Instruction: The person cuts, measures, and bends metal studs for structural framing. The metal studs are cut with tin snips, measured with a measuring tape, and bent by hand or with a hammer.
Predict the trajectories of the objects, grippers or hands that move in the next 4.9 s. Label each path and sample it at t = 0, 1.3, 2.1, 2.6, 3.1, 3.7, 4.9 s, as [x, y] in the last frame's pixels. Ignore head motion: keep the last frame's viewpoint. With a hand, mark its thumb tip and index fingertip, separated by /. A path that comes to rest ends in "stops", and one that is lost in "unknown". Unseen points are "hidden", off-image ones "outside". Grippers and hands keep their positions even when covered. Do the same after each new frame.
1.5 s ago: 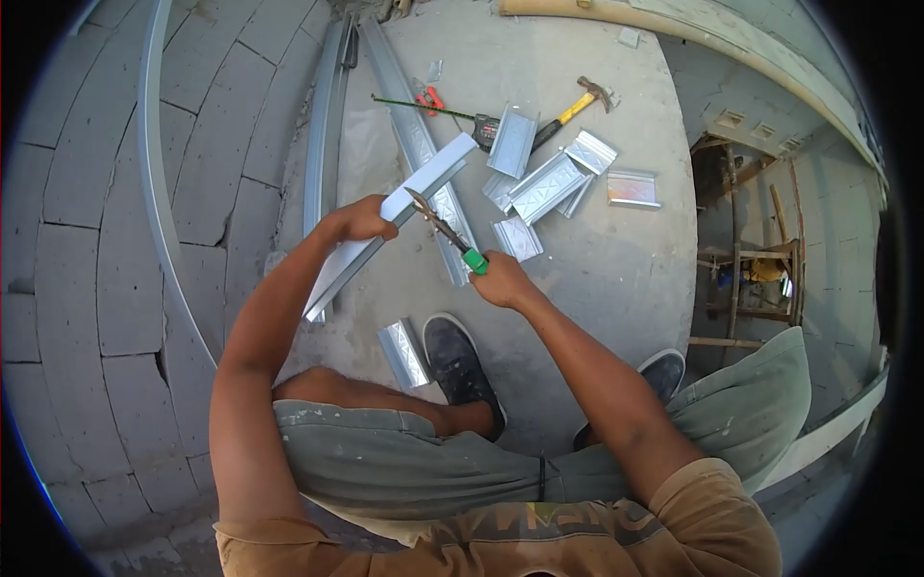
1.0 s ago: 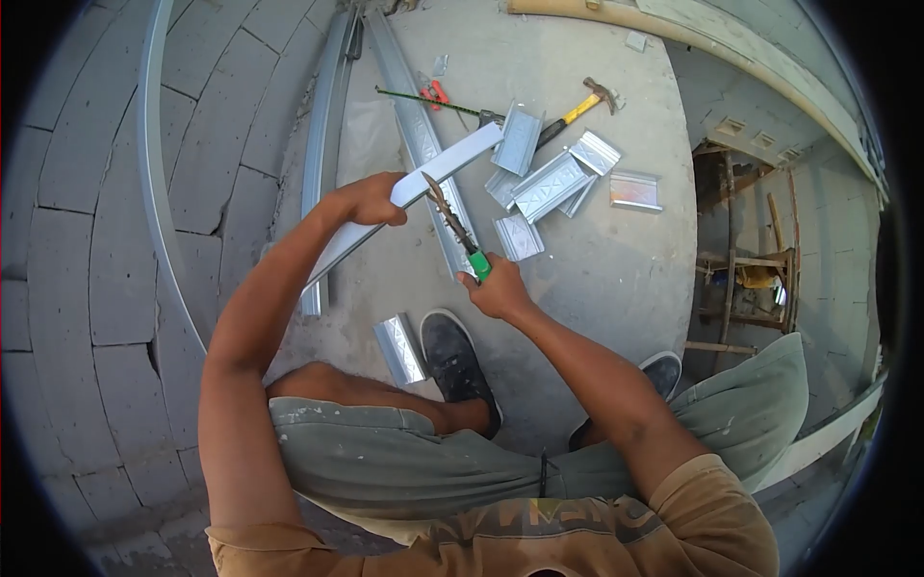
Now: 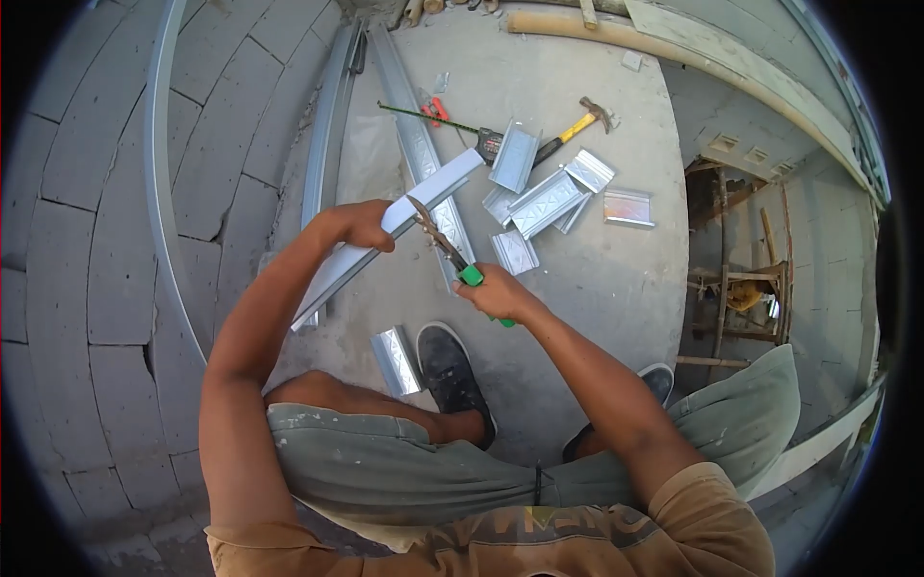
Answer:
green-handled tin snips: [452, 252] [457, 242] [443, 221] [450, 228] [443, 240] [446, 241] [470, 251]
medium-length metal stud: [390, 224] [397, 226] [372, 184] [351, 190] [377, 202] [390, 204] [416, 205]
left hand: [389, 249]/[395, 220] [400, 250]/[412, 218] [372, 216]/[385, 186] [365, 201]/[366, 183] [377, 227]/[380, 194] [386, 235]/[389, 193] [409, 233]/[414, 199]
right hand: [454, 285]/[467, 287] [477, 283]/[490, 276] [471, 279]/[465, 253] [471, 277]/[480, 256] [465, 284]/[474, 284] [467, 283]/[475, 290] [494, 296]/[499, 292]

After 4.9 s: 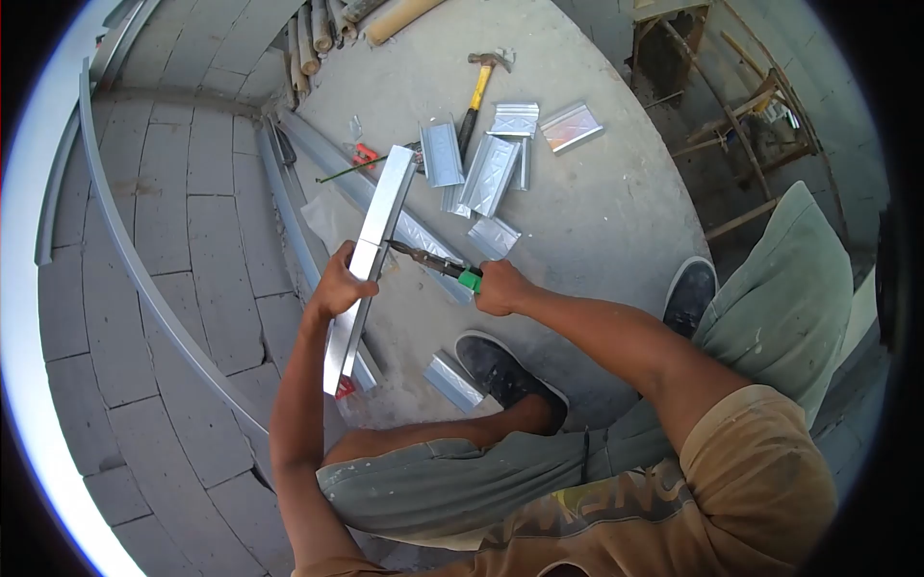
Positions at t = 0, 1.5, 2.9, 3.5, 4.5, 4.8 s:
green-handled tin snips: [440, 264] [444, 259] [445, 236] [448, 258] [550, 303] [550, 303]
medium-length metal stud: [367, 260] [372, 276] [365, 257] [333, 273] [453, 271] [452, 271]
left hand: [372, 286]/[365, 254] [378, 300]/[367, 280] [375, 292]/[376, 266] [347, 294]/[341, 273] [477, 272]/[440, 254] [477, 264]/[441, 253]
right hand: [483, 291]/[489, 283] [446, 284]/[485, 284] [492, 255]/[489, 237] [486, 283]/[493, 274] [475, 212]/[499, 191] [473, 207]/[492, 188]

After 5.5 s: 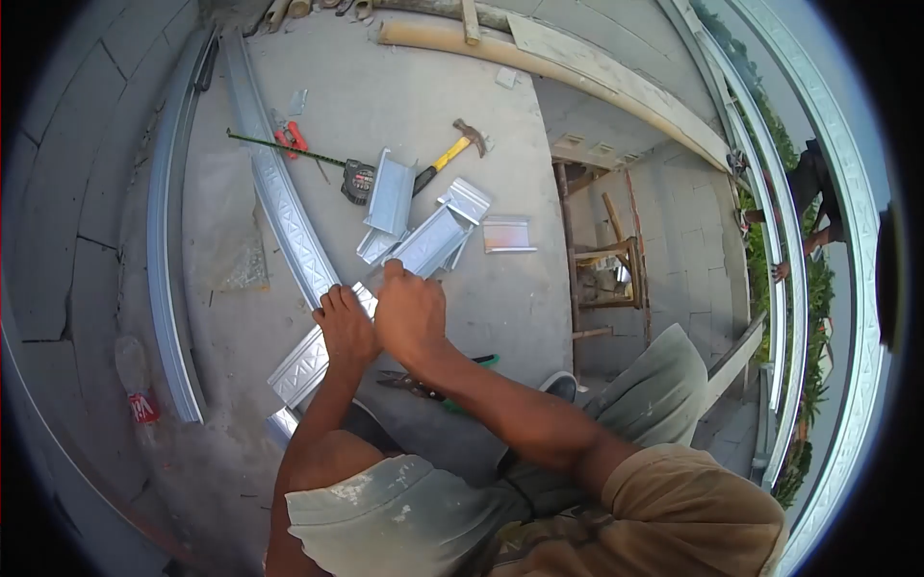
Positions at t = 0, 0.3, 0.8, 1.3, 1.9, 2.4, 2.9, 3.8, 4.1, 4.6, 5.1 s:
medium-length metal stud: [325, 346] [333, 346] [323, 180] [591, 311] [700, 381] [730, 273] [841, 372] hidden [862, 369] [854, 394] [845, 376]
left hand: [384, 315]/[349, 291] [373, 309]/[354, 273] [301, 251]/[281, 240] [457, 357]/[469, 337] [684, 331]/[505, 175] [653, 386]/[702, 203] unknown
right hand: [378, 289]/[392, 284] [331, 299]/[330, 281] [555, 321]/[584, 232] [661, 398]/[672, 262] [709, 405]/[754, 328] [731, 363]/[786, 236] [792, 411]/[864, 281] unknown

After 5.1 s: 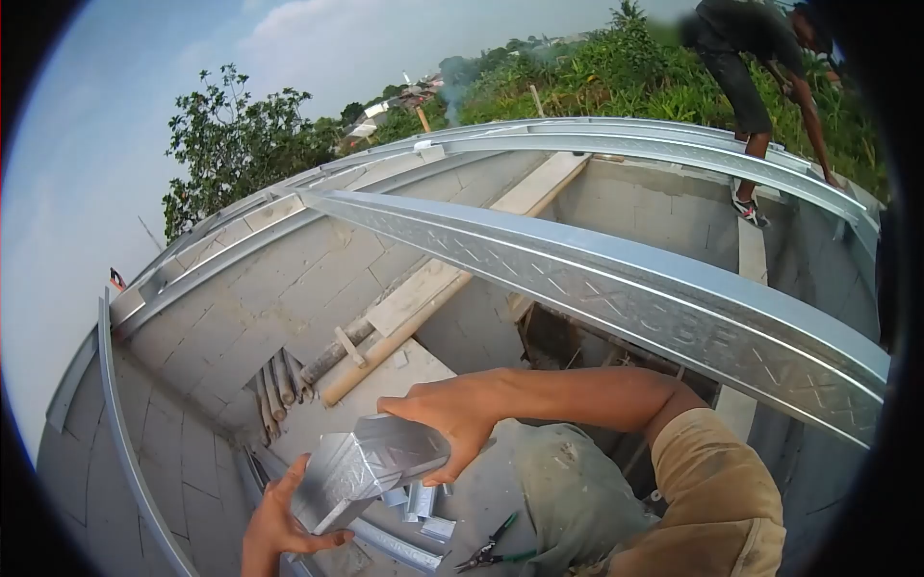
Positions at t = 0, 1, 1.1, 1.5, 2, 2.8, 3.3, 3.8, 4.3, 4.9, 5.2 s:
medium-length metal stud: [361, 469] [373, 463] [360, 449] [379, 467] [365, 487] [312, 504] [386, 558] outside stops
short metal stud offcut: hidden hidden hidden hidden hidden [406, 445] [461, 539] [451, 533] [459, 545] stops
short metal stud piece: hidden hidden hidden hidden hidden hidden outside outside outside [409, 527] [426, 506]
short metal stud piece: hidden hidden hidden hidden hidden [424, 492] [424, 492] [424, 492] [420, 501] [451, 502] [450, 503]
left hand: [341, 534]/[302, 453] [439, 477]/[382, 379] [431, 484]/[379, 386] [397, 511]/[348, 418] [350, 546]/[319, 472] [333, 527]/[291, 501] [395, 571]/[363, 556] outside outside [415, 542]/[383, 532] [411, 527]/[374, 514]
right hand: [430, 476]/[390, 424] [451, 483]/[416, 423] [433, 493]/[386, 421] [456, 492]/[430, 435] [428, 504]/[399, 454] [389, 467]/[391, 441] [463, 552]/[448, 524] [451, 553]/[429, 533] [430, 488]/[402, 491] [480, 505]/[463, 485] [459, 491]/[466, 483]

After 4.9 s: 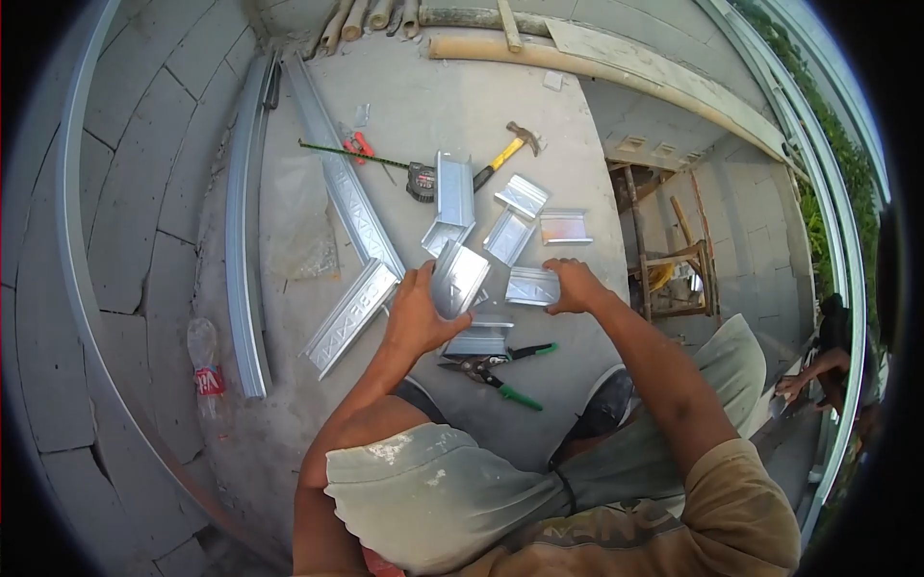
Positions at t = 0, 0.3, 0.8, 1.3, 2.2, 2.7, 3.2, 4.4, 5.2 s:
green-handled tin snips: [492, 374] [492, 374] [492, 374] [492, 374] [492, 374] [492, 374] [492, 374] [396, 284] [392, 239]
medium-length metal stud: [351, 317] [351, 317] [365, 298] [418, 286] [384, 317] [393, 320] [417, 302] [278, 167] [348, 153]
short metal stud piece: [459, 278] [500, 264] [500, 264] [483, 271] [435, 292] [442, 291] [474, 289] [522, 253] [522, 253]
short metal stud piece: [533, 286] [539, 290] [552, 294] stops
left hand: [464, 312]/[423, 262] [468, 283]/[429, 225] [368, 338]/[340, 290] [420, 317]/[406, 261] [389, 291]/[386, 290] [395, 302]/[389, 289] [396, 307]/[382, 297] [237, 175]/[206, 172] [323, 151]/[277, 146]
right hand: [552, 315]/[549, 273] [550, 280]/[557, 274] [533, 415]/[529, 342] [512, 280]/[504, 241] [473, 296]/[449, 261] [476, 291]/[509, 288] [496, 287]/[490, 298] [438, 361]/[444, 318] [438, 328]/[439, 292]

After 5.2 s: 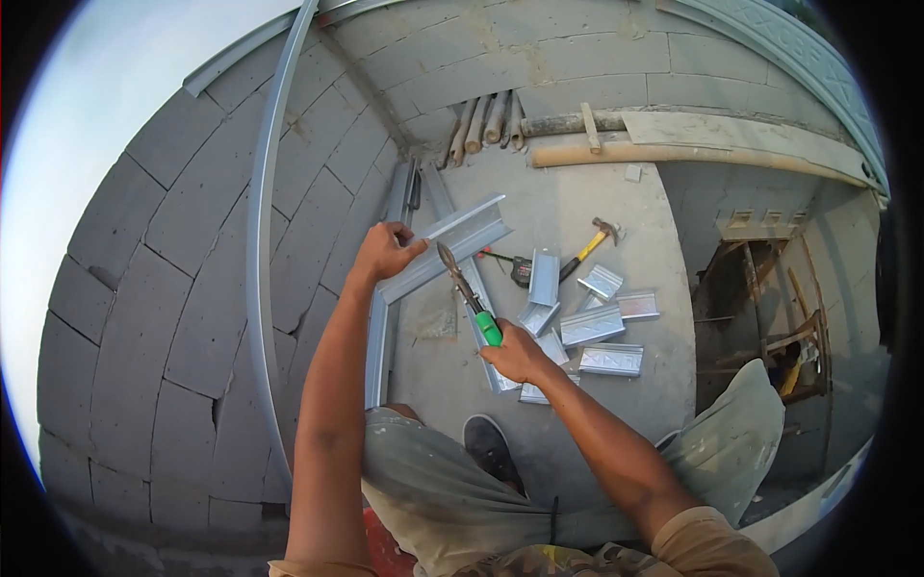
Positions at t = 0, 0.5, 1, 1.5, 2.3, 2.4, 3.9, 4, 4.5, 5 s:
green-handled tin snips: [475, 301] [473, 301] [478, 303] [493, 321] [499, 326] [509, 332] [499, 332] [495, 332] [508, 340] [484, 335]
medium-length metal stud: [445, 247] [447, 256] [453, 249] [455, 260] [456, 274] [475, 275] [467, 289] [460, 287] [488, 286] [455, 290]
left hand: [426, 245]/[405, 240] [429, 253]/[408, 246] [432, 262]/[412, 252] [435, 305]/[428, 294] [443, 314]/[430, 309] [450, 315]/[437, 305] [451, 324]/[437, 318] [447, 320]/[433, 317] [463, 322]/[451, 310] [433, 323]/[420, 314]
right hand: [484, 348]/[494, 333] [482, 347]/[492, 335] [493, 351]/[505, 324] [508, 354]/[515, 341] [505, 364]/[525, 348] [514, 363]/[532, 354] [497, 358]/[518, 358] [490, 371]/[518, 349] [510, 371]/[525, 363] [488, 367]/[499, 372]

